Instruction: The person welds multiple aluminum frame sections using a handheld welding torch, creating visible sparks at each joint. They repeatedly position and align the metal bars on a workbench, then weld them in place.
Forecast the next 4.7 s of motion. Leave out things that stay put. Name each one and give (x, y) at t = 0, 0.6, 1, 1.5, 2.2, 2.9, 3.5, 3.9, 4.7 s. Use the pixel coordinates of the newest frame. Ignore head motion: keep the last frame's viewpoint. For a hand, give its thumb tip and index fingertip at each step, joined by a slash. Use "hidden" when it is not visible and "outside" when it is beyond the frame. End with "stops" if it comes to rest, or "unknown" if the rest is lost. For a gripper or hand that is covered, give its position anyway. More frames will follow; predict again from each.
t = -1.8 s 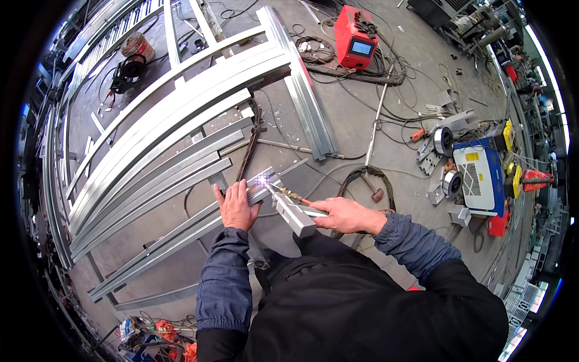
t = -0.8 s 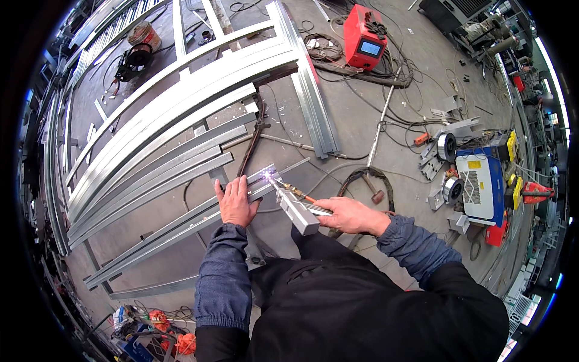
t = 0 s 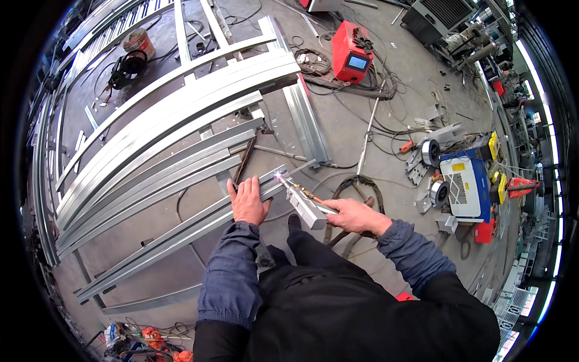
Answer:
handheld laser welding torch: (308, 209) (324, 197) (319, 159) (299, 144) (296, 142) (299, 142) (300, 144) stops
left hand: (269, 201)/(255, 177) (266, 205)/(253, 178) (266, 208)/(244, 183) (265, 205)/(250, 183) (263, 205)/(249, 184) (262, 206)/(250, 187) (262, 207)/(250, 187) (261, 210)/(247, 181) (274, 235)/(251, 220)
right hand: (324, 219)/(316, 204) (343, 202)/(330, 195) (334, 157)/(334, 168) (312, 138)/(320, 147) (309, 135)/(317, 143) (312, 137)/(320, 144) (313, 137)/(321, 143) (314, 137)/(321, 145) (317, 137)/(327, 143)

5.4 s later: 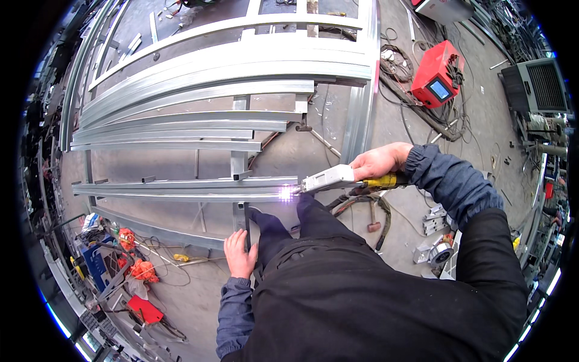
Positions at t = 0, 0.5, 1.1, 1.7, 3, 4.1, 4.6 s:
handheld laser welding torch: (330, 178) (291, 234) (182, 229) (203, 206) (220, 212) (190, 222) (190, 222)
left hand: (255, 246)/(244, 231) (237, 259)/(230, 252) (158, 299)/(157, 298) (100, 355)/(105, 352) (109, 185)/(117, 182) (114, 188)/(111, 170) (114, 187)/(111, 172)
right hand: (347, 179)/(353, 187) (315, 241)/(303, 237) (192, 231)/(200, 223) (209, 210)/(226, 207) (233, 227)/(242, 223) (141, 184)/(134, 169) (142, 186)/(135, 173)

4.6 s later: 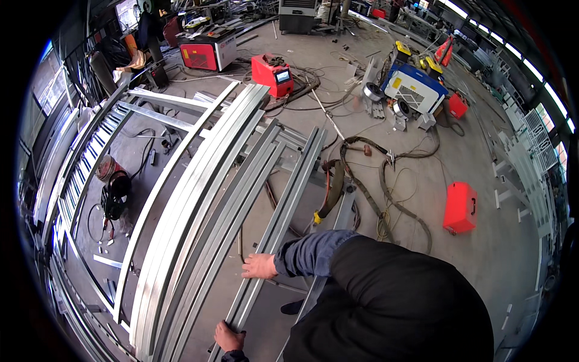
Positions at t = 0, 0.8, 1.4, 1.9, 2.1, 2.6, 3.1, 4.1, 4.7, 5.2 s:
long metal channel rail: (255, 283) (249, 280) (247, 285) (292, 295) (285, 298) (287, 307) (289, 306) (280, 283) (286, 264) (286, 264)
left hand: (245, 334)/(226, 325) (239, 333)/(225, 329) outside/(205, 350) (279, 361)/(259, 352) (279, 358)/(262, 348) (279, 353)/(266, 339) (280, 352)/(260, 341) (264, 337)/(258, 335) (273, 337)/(258, 329) (276, 335)/(258, 329)
right hand: (263, 275)/(246, 275) (264, 275)/(242, 275) (269, 278)/(233, 282) (307, 301)/(276, 304) (303, 304)/(274, 306) (303, 303)/(278, 304) (294, 304)/(281, 299) (274, 293)/(277, 282) (320, 269)/(317, 262) (340, 197)/(340, 192)

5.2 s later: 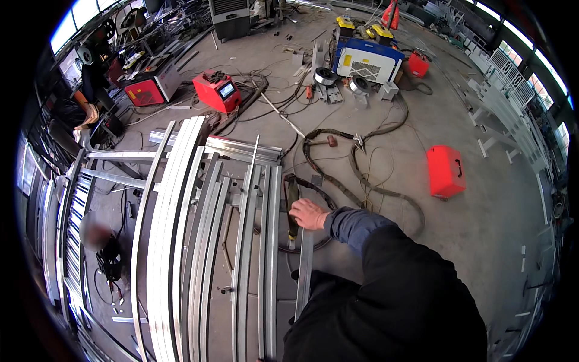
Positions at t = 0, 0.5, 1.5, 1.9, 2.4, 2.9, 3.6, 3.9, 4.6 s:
handheld laser welding torch: (292, 241) (295, 254) (304, 292) outside outside outside outside hidden hidden
left hand: outside/(257, 359) (281, 347)/(263, 346) (288, 348)/(282, 342) outside outside outside outside outside outside
right hand: (297, 222)/(295, 217) (291, 242)/(291, 239) (334, 263)/(322, 262) (360, 332)/(340, 330) outside outside unknown

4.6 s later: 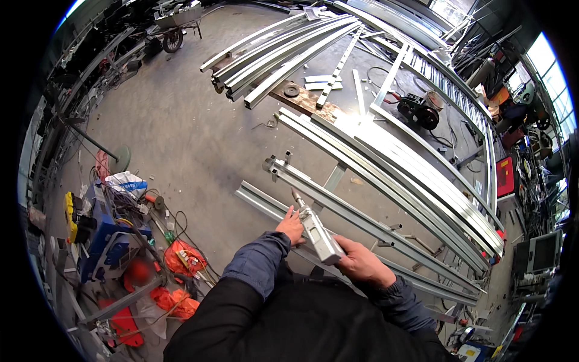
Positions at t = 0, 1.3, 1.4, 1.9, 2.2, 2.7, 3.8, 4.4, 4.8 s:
handheld laser welding torch: (318, 235) (258, 220) (258, 220) (260, 222) (260, 222) (260, 222) (312, 206) (286, 179) (286, 184)
right hand: (332, 254)/(325, 238) (266, 234)/(272, 227) (266, 234)/(272, 227) (270, 236)/(272, 228) (270, 236)/(273, 226) (271, 237)/(273, 229) (320, 220)/(314, 224) (296, 181)/(294, 198) (297, 185)/(294, 202)

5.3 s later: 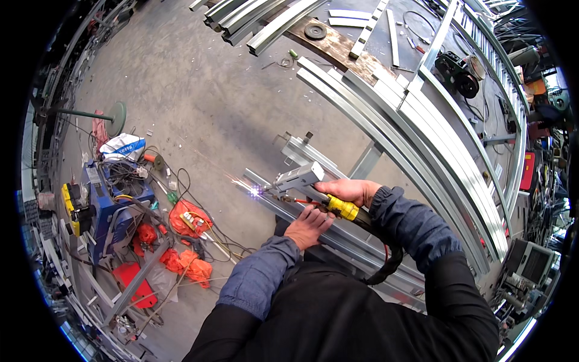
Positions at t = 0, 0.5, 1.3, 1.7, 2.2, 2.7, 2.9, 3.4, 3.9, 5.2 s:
handheld laser welding torch: (300, 178) (300, 182) (302, 185) (303, 188) (368, 243) (375, 291) (381, 298) stops
left hand: (318, 242)/(333, 218) (317, 239)/(332, 219) (317, 241)/(331, 218) (317, 241)/(331, 219) (319, 242)/(332, 218) (318, 239)/(331, 216) (331, 249)/(345, 225) (362, 263)/(374, 243) stops
right hand: (314, 184)/(312, 203) (314, 188)/(314, 203) (316, 191)/(316, 208) (318, 195)/(315, 210) (367, 264)/(358, 253) (379, 309)/(377, 294) (385, 314)/(383, 299) (392, 313)/(392, 299) stops

